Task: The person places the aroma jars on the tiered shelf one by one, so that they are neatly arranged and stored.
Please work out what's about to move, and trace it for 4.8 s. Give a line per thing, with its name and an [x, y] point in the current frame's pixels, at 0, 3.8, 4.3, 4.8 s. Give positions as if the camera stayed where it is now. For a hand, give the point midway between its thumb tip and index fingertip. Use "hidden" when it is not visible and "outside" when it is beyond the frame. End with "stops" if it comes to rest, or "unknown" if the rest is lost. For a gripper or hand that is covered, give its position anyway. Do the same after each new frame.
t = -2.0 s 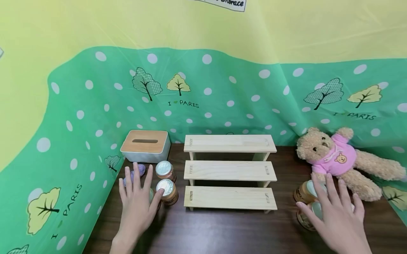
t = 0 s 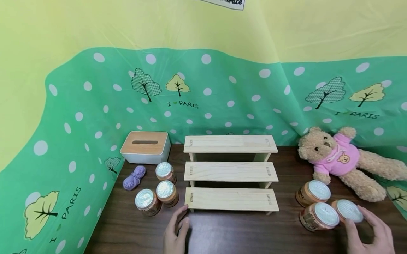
orange aroma jar with silver lid: [345, 212] [345, 198] [309, 189] [281, 180]
right hand: [368, 215] [359, 197] [322, 190] [292, 180]

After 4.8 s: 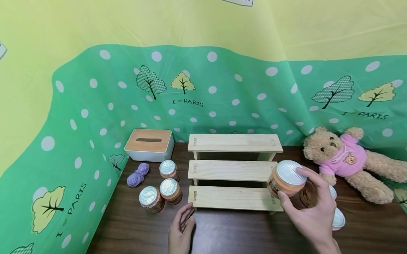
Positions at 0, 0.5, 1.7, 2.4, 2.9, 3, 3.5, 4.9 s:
orange aroma jar with silver lid: [286, 180] [266, 169] [236, 149] [225, 144] [219, 141] [217, 141] [213, 138] [208, 131]
right hand: [298, 181] [275, 170] [244, 150] [232, 143] [225, 140] [223, 140] [219, 137] [213, 130]

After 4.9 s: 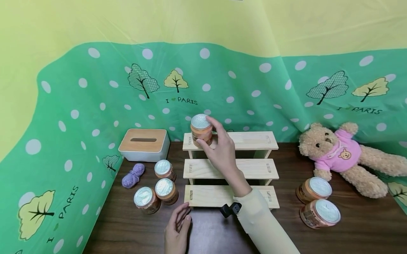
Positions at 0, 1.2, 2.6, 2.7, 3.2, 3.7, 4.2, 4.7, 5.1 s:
right hand: [208, 129] [217, 131] [240, 153] [242, 155] [249, 167] [260, 177] [276, 188] [290, 199] [301, 208]

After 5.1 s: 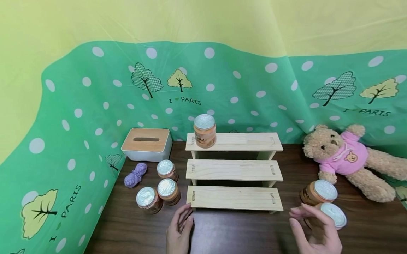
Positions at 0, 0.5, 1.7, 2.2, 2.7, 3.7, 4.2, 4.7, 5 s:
reddish aroma jar with silver lid: [328, 217] [328, 217] [328, 217] [328, 217] [324, 217] [327, 219] [330, 222] [330, 215] [329, 209]
right hand: [306, 211] [323, 217] [353, 220] [345, 219] [337, 221] [344, 223] [346, 223] unknown

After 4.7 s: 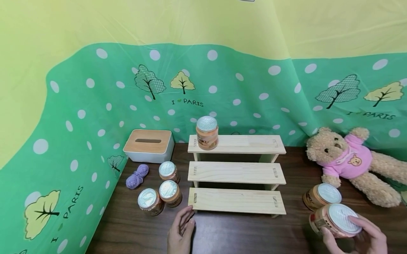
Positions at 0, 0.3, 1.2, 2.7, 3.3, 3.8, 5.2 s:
reddish aroma jar with silver lid: [335, 220] [335, 214] [323, 194] [301, 163] [294, 153] [289, 144] [273, 134]

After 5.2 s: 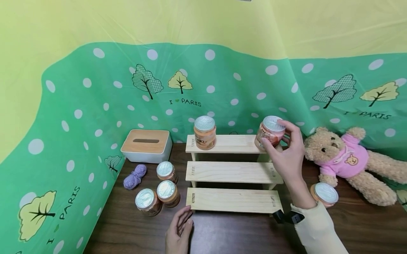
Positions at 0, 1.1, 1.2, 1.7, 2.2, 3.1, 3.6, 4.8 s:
right hand: [279, 131] [284, 134] [285, 134] [289, 142] [297, 150] [311, 168] [322, 178] [338, 193]

